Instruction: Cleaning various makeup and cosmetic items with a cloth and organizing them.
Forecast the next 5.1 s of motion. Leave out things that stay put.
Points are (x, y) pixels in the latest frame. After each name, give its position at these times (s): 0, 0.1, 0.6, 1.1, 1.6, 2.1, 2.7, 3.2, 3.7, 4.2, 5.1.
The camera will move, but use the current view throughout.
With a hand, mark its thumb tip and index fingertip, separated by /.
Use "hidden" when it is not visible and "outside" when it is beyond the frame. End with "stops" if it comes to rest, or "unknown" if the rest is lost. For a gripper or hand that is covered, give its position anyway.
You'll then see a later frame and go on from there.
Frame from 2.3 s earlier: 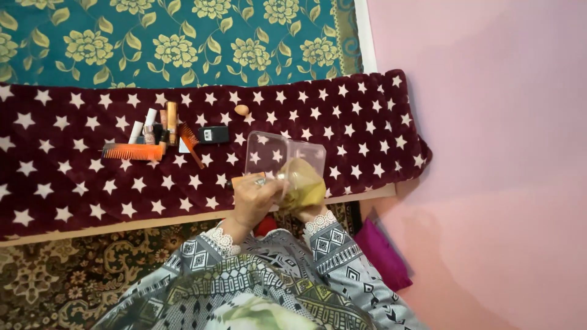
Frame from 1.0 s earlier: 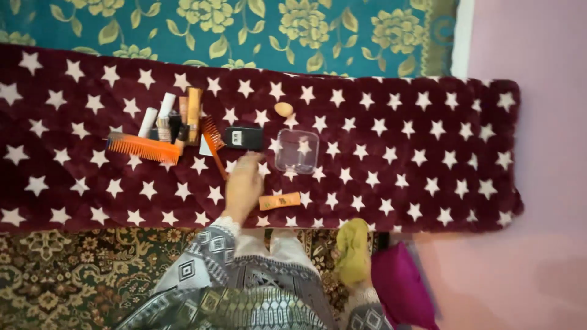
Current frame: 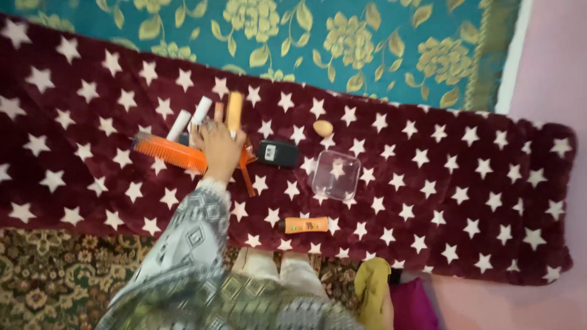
mustard yellow cloth: (375, 287) (374, 286) (340, 299) outside outside outside outside outside outside outside outside
tall orange spray bottle with clear cap: (234, 116) (240, 125) outside outside outside outside hidden outside outside outside outside
left hand: (239, 128)/(214, 112) (243, 142)/(220, 121) outside/(269, 317) (182, 321)/(243, 286) outside outside unknown

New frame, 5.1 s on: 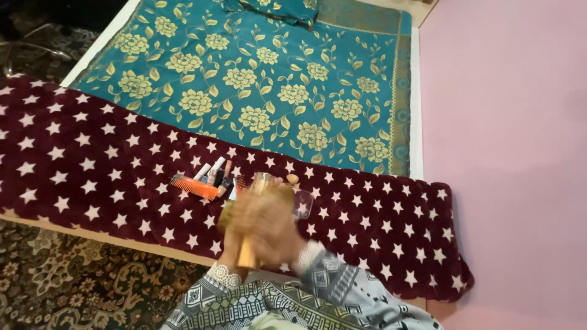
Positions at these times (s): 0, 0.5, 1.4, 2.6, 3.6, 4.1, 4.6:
mustard yellow cloth: (252, 204) (246, 205) (266, 206) (266, 184) (244, 242) (235, 243) (228, 231)
tall orange spray bottle with clear cap: (253, 225) (252, 219) (268, 236) (270, 230) (272, 199) (259, 202) (259, 201)
left hand: (244, 197)/(266, 184) (242, 197)/(264, 188) (258, 201)/(283, 193) (257, 200)/(284, 191) (262, 194)/(278, 177) (243, 208)/(265, 201) (238, 207)/(258, 194)
right hand: (253, 227)/(239, 215) (251, 222)/(233, 218) (267, 229)/(254, 218) (271, 212)/(260, 201) (264, 245)/(250, 234) (241, 256)/(227, 254) (233, 250)/(220, 246)

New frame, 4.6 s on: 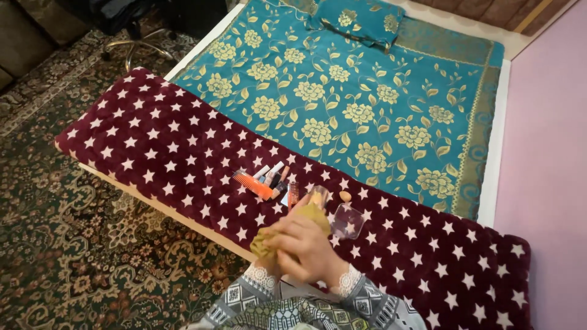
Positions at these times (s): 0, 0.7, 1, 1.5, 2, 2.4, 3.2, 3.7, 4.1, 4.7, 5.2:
mustard yellow cloth: (283, 232) (332, 245) (345, 216) (338, 237) (341, 217) (333, 234) (320, 217) (334, 216) (329, 212) (335, 222) (339, 225)
tall orange spray bottle with clear cap: (313, 211) (336, 242) (314, 204) (327, 204) (307, 208) (305, 202) (272, 219) (295, 227) (288, 222) (292, 230) (315, 222)
left hand: (292, 212)/(313, 204) (324, 217)/(347, 227) (306, 193)/(304, 172) (321, 212)/(335, 187) (330, 209)/(319, 203) (331, 210)/(325, 203) (319, 219)/(309, 213) (330, 225)/(319, 216) (332, 219)/(326, 204) (335, 241)/(328, 229) (330, 226)/(327, 220)
right hand: (284, 251)/(273, 244) (346, 240)/(338, 240) (371, 209)/(353, 200) (355, 217)/(337, 202) (343, 213)/(333, 203) (344, 210)/(325, 211) (312, 211)/(318, 210) (326, 209)/(332, 207) (320, 218)/(327, 210) (329, 222)/(333, 217) (342, 221)/(343, 221)

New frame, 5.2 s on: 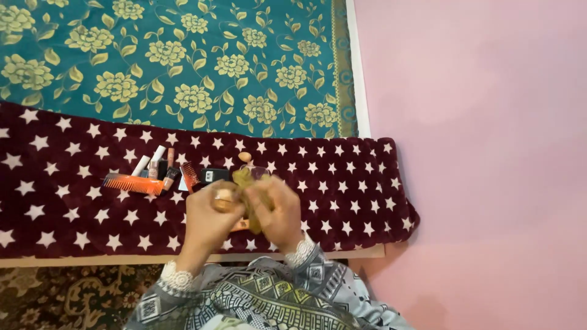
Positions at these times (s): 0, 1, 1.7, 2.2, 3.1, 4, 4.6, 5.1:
mustard yellow cloth: (249, 194) (232, 218) (264, 257) (275, 231) (270, 188) (272, 190) (269, 219) (256, 211)
tall orange spray bottle with clear cap: (225, 200) (228, 212) (232, 196) (236, 189) (264, 172) (258, 169) stops
large orange wide-tooth comb: (134, 184) (134, 184) (134, 184) (134, 184) (134, 184) (134, 184) (127, 179) (111, 182)
left hand: (240, 197)/(236, 191) (203, 177)/(221, 173) (197, 167)/(206, 154) (246, 196)/(234, 167) (219, 226)/(202, 215) (203, 232)/(198, 221) (141, 183)/(136, 188) (174, 162)/(159, 148)
right hand: (250, 190)/(251, 188) (237, 232)/(231, 227) (258, 220)/(249, 214) (263, 200)/(262, 196) (258, 169)/(267, 163) (265, 175)/(278, 166) (269, 200)/(278, 197) (255, 200)/(260, 200)

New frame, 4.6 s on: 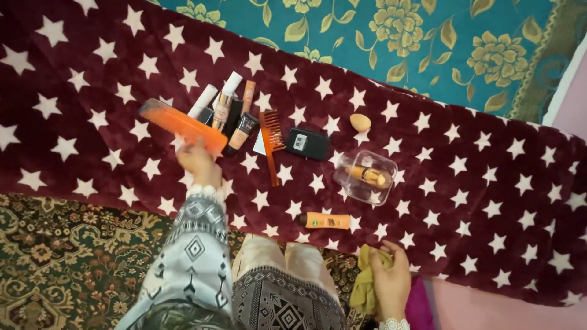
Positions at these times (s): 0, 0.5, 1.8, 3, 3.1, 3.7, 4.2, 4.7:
mustard yellow cloth: (366, 280) (351, 263) outside outside outside outside outside outside
large orange wide-tooth comb: (184, 126) (164, 132) stops
pale pink bottle with silver cap: (221, 110) (228, 112) hidden outside outside outside outside outside
left hand: (202, 137)/(195, 140) (248, 122)/(230, 99) outside outside outside outside outside outside
right hand: (374, 250)/(387, 243) (354, 244)/(360, 239) unknown

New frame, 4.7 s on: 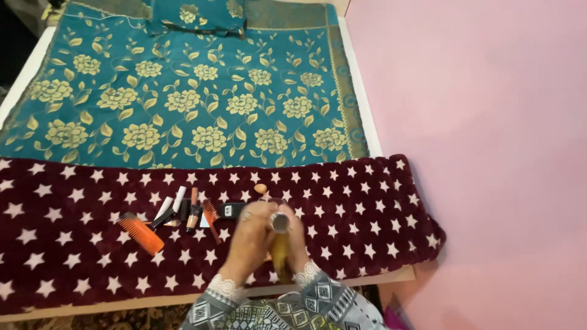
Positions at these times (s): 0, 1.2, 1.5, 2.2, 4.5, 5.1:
mustard yellow cloth: (280, 252) (231, 250) (261, 255) (279, 248) (189, 281) (260, 224)
pale pink bottle with silver cap: (279, 223) (238, 208) (230, 213) (242, 205) (230, 201) (229, 208)
left hand: (278, 229)/(274, 212) (222, 201)/(250, 184) (216, 207)/(229, 191) (249, 212)/(234, 181) (219, 197)/(237, 189) (229, 218)/(226, 193)
right hand: (272, 220)/(272, 214) (231, 266)/(225, 242) (255, 251)/(263, 225) (275, 228)/(282, 215) (205, 278)/(203, 269) (258, 220)/(254, 205)

